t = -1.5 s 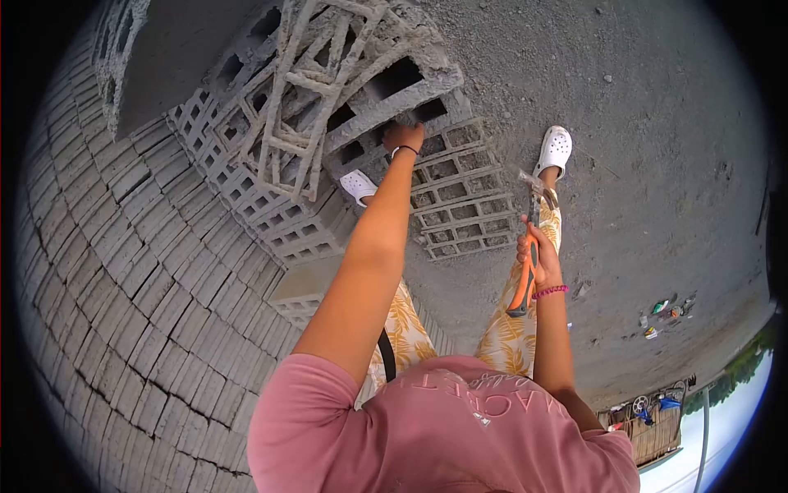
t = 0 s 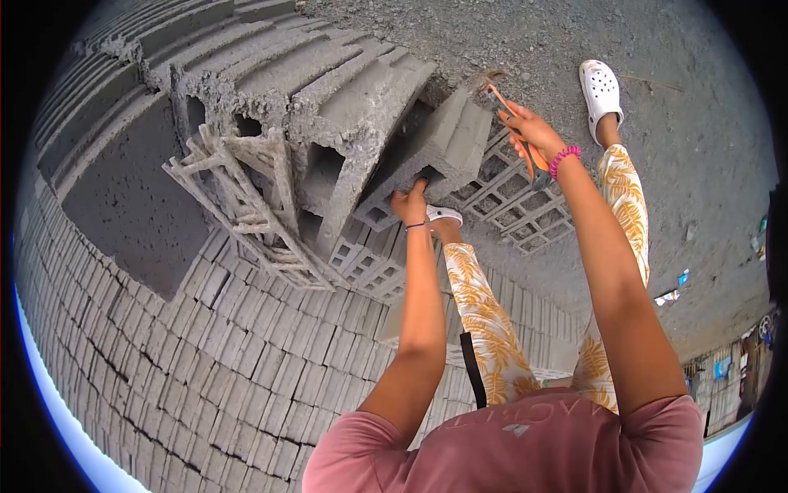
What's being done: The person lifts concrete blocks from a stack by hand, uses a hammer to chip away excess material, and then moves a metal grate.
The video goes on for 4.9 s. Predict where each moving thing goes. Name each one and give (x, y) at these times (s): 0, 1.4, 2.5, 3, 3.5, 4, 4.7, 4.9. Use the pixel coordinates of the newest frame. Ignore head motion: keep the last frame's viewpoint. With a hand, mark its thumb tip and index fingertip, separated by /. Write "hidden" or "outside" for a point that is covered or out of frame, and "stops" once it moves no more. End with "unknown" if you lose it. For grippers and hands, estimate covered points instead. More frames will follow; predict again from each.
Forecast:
orange-handled claw hammer: (515, 126) (588, 139) (558, 133) (530, 219) (477, 317) (448, 341) (382, 356) (399, 340)
gray hollow concrete block: (427, 158) (417, 156) (420, 219) (435, 285) (398, 353) (348, 378) (375, 339) (379, 335)
left hand: (422, 178)/(417, 179) (430, 154)/(421, 168) (414, 233)/(408, 224) (434, 319)/(425, 312) (408, 372)/(402, 363) (365, 371)/(363, 369) (388, 336)/(386, 335) (393, 328)/(390, 330)
right hand: (509, 117)/(509, 100) (590, 139)/(597, 118) (554, 150)/(557, 113) (540, 232)/(532, 225) (476, 335)/(468, 292) (451, 353)/(443, 333) (386, 372)/(390, 366) (401, 352)/(408, 341)

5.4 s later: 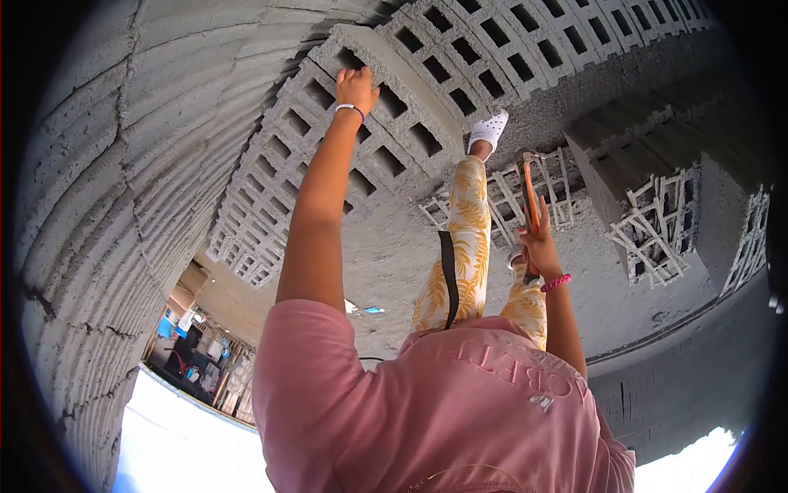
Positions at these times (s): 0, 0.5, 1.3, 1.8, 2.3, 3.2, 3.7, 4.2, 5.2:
orange-handled claw hammer: (531, 210) (573, 247) (590, 332) (604, 330) (636, 289) (649, 277) (651, 278) (638, 285) (564, 297)
gray hollow concrete block: (392, 99) (393, 96) (530, 195) stops
bundle of cement-coated metal grates: (655, 228) (655, 228) (655, 228) (652, 243) (648, 232) (654, 237) (656, 238) (647, 251) (576, 275)
left hand: (377, 89)/(367, 76) (375, 92)/(363, 75) (663, 278)/(678, 263) (657, 251)/(684, 237) (660, 243)/(679, 228) (656, 238)/(672, 220) (657, 233)/(667, 219) (645, 254)/(652, 242) (568, 268)/(580, 256)
right hand: (526, 240)/(542, 201) (563, 261)/(581, 236) (588, 334)/(586, 333) (606, 326)/(605, 326) (639, 283)/(636, 285) (652, 273)/(650, 273) (654, 275)/(653, 273) (639, 285)/(638, 281) (563, 294)/(563, 293)

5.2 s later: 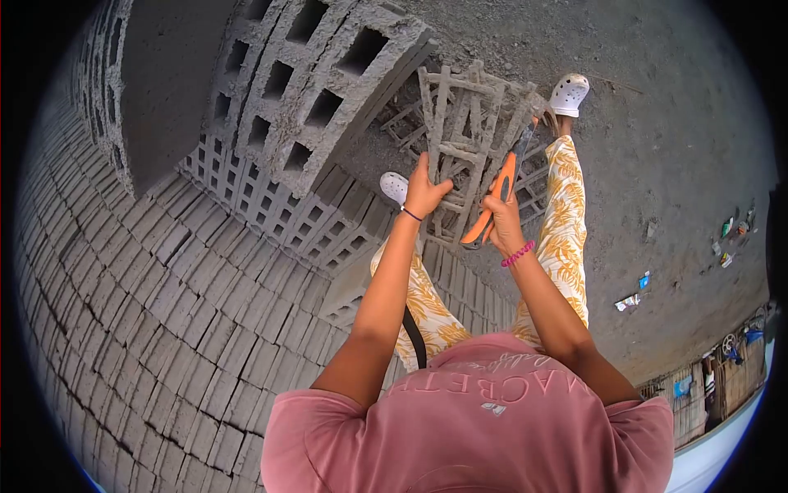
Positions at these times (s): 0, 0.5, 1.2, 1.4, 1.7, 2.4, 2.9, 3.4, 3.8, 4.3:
orange-handled claw hammer: (506, 179) (483, 155) (516, 163) (516, 159) (485, 77) (489, 108) (496, 83) (643, 85) (656, 82) outside
bundle of cement-coated metal grates: (468, 150) (471, 123) (449, 105) stops
gray hollow concrete block: (339, 108) (339, 108) (339, 108) (339, 108) (339, 108) (339, 108) (339, 108) (329, 98) (330, 95) (360, 49)
left hand: (447, 180)/(431, 155) (442, 141)/(434, 118) (410, 204)/(408, 198) (404, 194)/(403, 186) (415, 155)/(415, 151) (448, 177)/(448, 174) (402, 149)/(398, 140) (381, 11)/(352, 32) (397, 3)/(386, 39) (397, 23)/(383, 40)
right hand: (483, 198)/(493, 187) (467, 156)/(476, 153) (497, 173)/(501, 170) (504, 186)/(512, 171) (481, 102)/(488, 84) (498, 136)/(502, 114) (496, 109)/(498, 100) (650, 89)/(638, 85) (652, 83)/(656, 89) outside

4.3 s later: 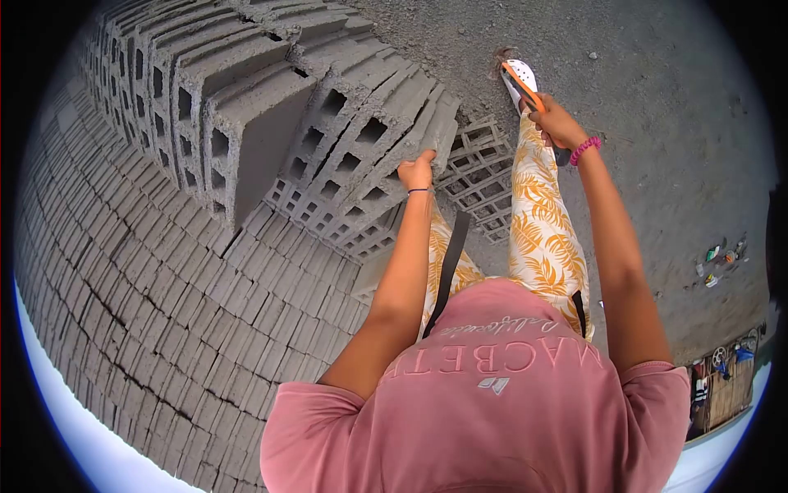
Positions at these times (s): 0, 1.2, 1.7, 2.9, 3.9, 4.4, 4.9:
orange-handled claw hammer: (529, 99) (488, 133) (490, 135) (573, 136) (512, 115) (508, 70) (498, 68)
gray hollow concrete block: (409, 166) (394, 183) (394, 182) (392, 177) (411, 163) stops
left hand: (433, 152)/(423, 158) (418, 175)/(413, 173) (420, 175)/(415, 175) (439, 143)/(431, 155) (401, 108)/(392, 120) (367, 153)/(364, 152) (365, 157)/(362, 151)
right hand: (532, 114)/(532, 98) (488, 133)/(482, 120) (490, 140)/(487, 124) (570, 142)/(581, 124) (510, 144)/(513, 120) (502, 76)/(516, 58) (492, 69)/(497, 56)

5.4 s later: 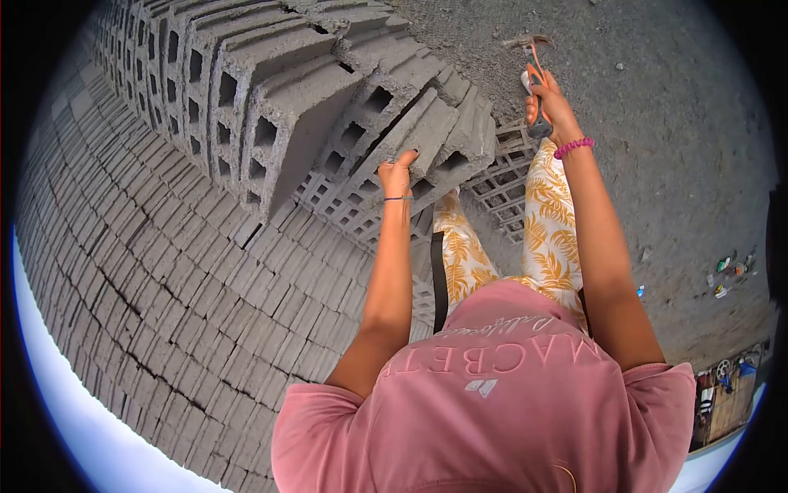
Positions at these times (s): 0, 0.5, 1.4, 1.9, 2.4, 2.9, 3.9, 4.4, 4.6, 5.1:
orange-handled claw hammer: (538, 84) (541, 83) (607, 111) (561, 188) (454, 285) (371, 250) (461, 175) (461, 60) (507, 37) (458, 76)
gray hollow concrete block: (289, 138) (289, 138) (289, 138) (289, 138) (289, 138) (284, 142) (316, 157) (311, 157) (313, 157) (305, 166)
left hand: (414, 153)/(410, 149) (411, 160)/(407, 154) (445, 111)/(438, 121) (405, 181)/(396, 175) (347, 246)/(346, 244) (256, 176)/(258, 179) (312, 175)/(309, 187) (310, 181)/(307, 194) (305, 188)/(302, 195) (286, 203)/(281, 195)
right hand: (532, 88)/(534, 72) (534, 83)/(534, 68) (604, 111)/(608, 94) (567, 180)/(568, 175) (476, 267)/(479, 264) (415, 247)/(414, 207) (467, 189)/(471, 159) (464, 80)/(474, 38) (503, 50)/(513, 8) (453, 78)/(464, 45)

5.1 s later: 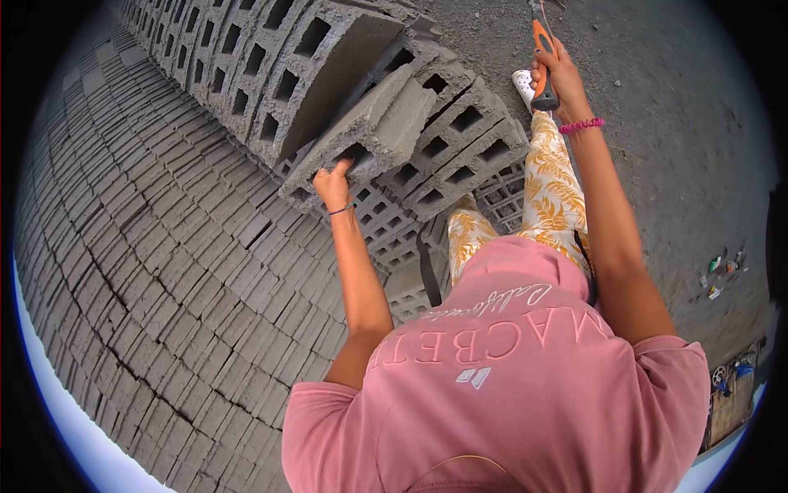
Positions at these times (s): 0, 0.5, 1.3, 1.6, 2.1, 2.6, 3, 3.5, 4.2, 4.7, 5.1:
orange-handled claw hammer: (543, 52) (538, 55) (553, 37) (498, 88) (628, 129) (528, 190) (437, 188) (445, 167) (445, 167) (445, 167) hidden
gray hollow concrete block: (357, 138) (354, 141) (353, 143) (351, 144) (340, 128) (333, 136) (333, 136) (333, 136) (336, 138) (366, 170) (372, 196)
left hand: (347, 160)/(341, 153) (344, 163)/(336, 154) (341, 160)/(334, 152) (342, 153)/(336, 159) (350, 120)/(337, 132) (345, 179)/(316, 177) (393, 260)/(373, 260) (356, 211)/(340, 208) (356, 126)/(346, 138) (370, 189)/(358, 195) (371, 227)/(362, 227)
right hand: (537, 54)/(539, 36) (531, 59)/(533, 45) (546, 43)/(545, 26) (496, 99)/(497, 74) (622, 136)/(624, 120) (545, 209)/(546, 199) (469, 194)/(460, 186) (459, 115)/(454, 103) (527, 110)/(522, 104) (448, 100)/(442, 108) (448, 132)/(438, 143)

